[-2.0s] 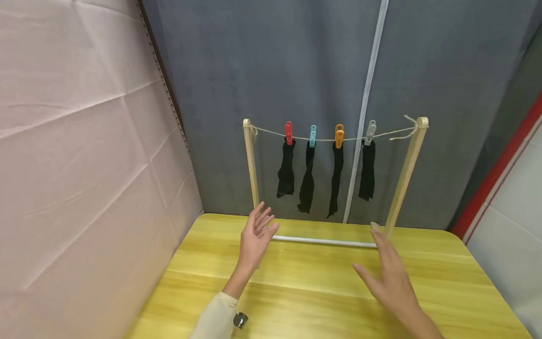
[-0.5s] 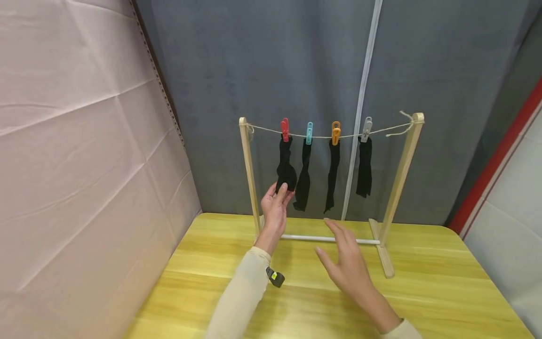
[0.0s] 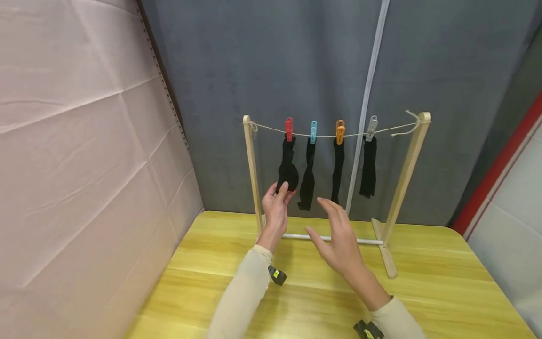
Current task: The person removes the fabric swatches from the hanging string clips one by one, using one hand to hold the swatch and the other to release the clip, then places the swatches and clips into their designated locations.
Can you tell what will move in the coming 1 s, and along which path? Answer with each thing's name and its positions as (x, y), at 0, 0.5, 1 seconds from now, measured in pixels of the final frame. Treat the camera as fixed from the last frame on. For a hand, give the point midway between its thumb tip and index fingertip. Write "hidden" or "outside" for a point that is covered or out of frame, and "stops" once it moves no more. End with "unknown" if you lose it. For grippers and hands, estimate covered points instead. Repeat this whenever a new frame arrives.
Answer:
right hand: (313, 216) (301, 193) (298, 164)

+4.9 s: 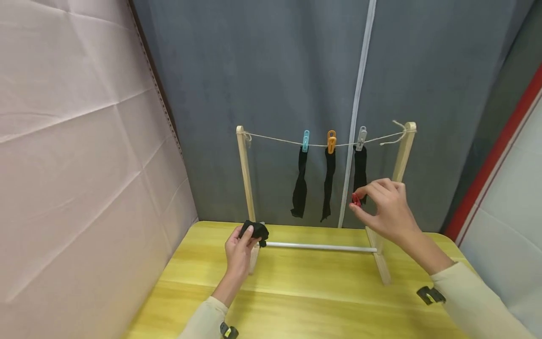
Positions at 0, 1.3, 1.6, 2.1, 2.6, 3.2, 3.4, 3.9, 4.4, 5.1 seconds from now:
black fabric swatch: (256, 231) (223, 261) (218, 267) (216, 276) (215, 279) (207, 276) stops
red clothespin: (357, 200) (424, 252) (420, 265) (426, 298) (431, 307) stops
left hand: (250, 228) (206, 266) (204, 273) (200, 289) (195, 294) (190, 274) (195, 266) (222, 250) (250, 239) (280, 225)
right hand: (355, 203) (422, 260) (418, 276) (424, 304) (424, 307) (417, 284) (410, 272) (394, 253) (377, 247) (345, 241)

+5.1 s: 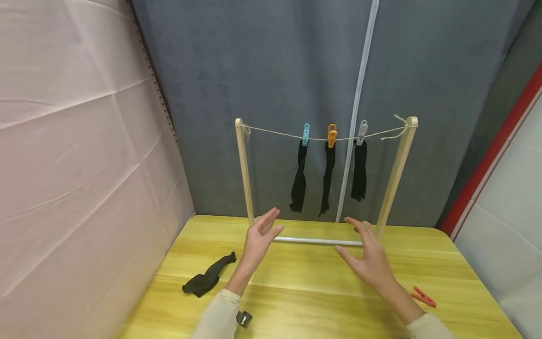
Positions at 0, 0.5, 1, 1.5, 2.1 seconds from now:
left hand: (279, 220) (292, 205) (300, 201) stops
right hand: (343, 236) (335, 237) (332, 229) (329, 193) (314, 147)

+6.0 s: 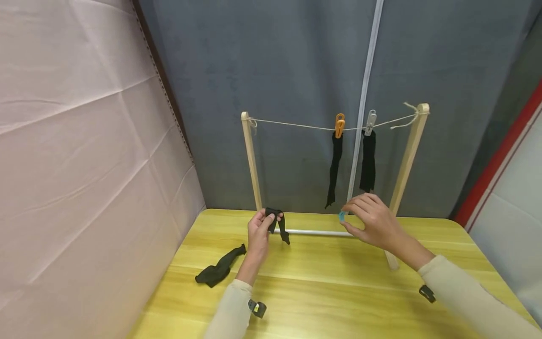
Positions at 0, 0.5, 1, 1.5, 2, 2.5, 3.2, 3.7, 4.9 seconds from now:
black fabric swatch: (278, 218) (251, 228) (236, 241) (228, 250) (233, 257) stops
light blue clothespin: (342, 217) (361, 243) (384, 257) (398, 266) (412, 276) (417, 280) (417, 282) hidden hidden
left hand: (274, 216) (247, 229) (224, 245) (208, 263) (198, 277) (195, 259) (220, 226) (258, 220) (326, 197)
right hand: (343, 218) (362, 246) (384, 262) (395, 272) (405, 280) (409, 284) (406, 275) (402, 256) (386, 231)

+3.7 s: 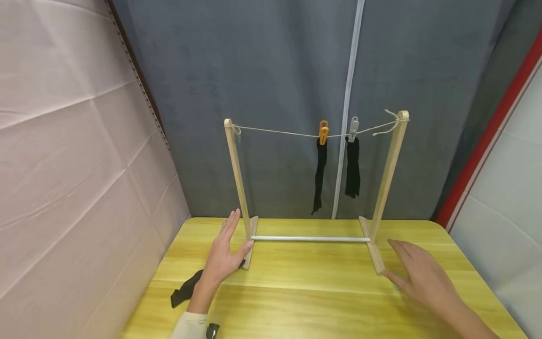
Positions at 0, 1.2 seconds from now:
left hand: (244, 229) (313, 203)
right hand: (388, 261) (372, 238)

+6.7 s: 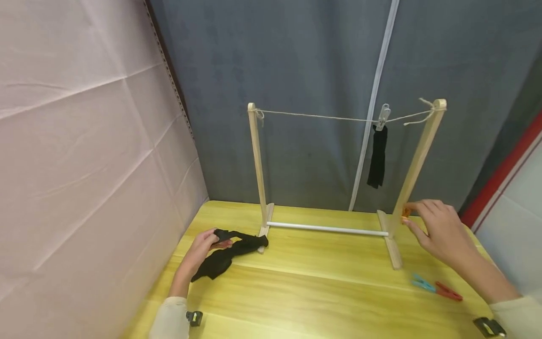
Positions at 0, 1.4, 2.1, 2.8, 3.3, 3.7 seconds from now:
black fabric swatch: (239, 238) (217, 260) stops
orange clothespin: (406, 214) (412, 267) (418, 273) (423, 281) stops
left hand: (219, 242) (185, 280) (185, 259) (250, 218) (304, 212) (333, 193)
right hand: (407, 219) (411, 278) (419, 287) (411, 262) (415, 230) (417, 204)

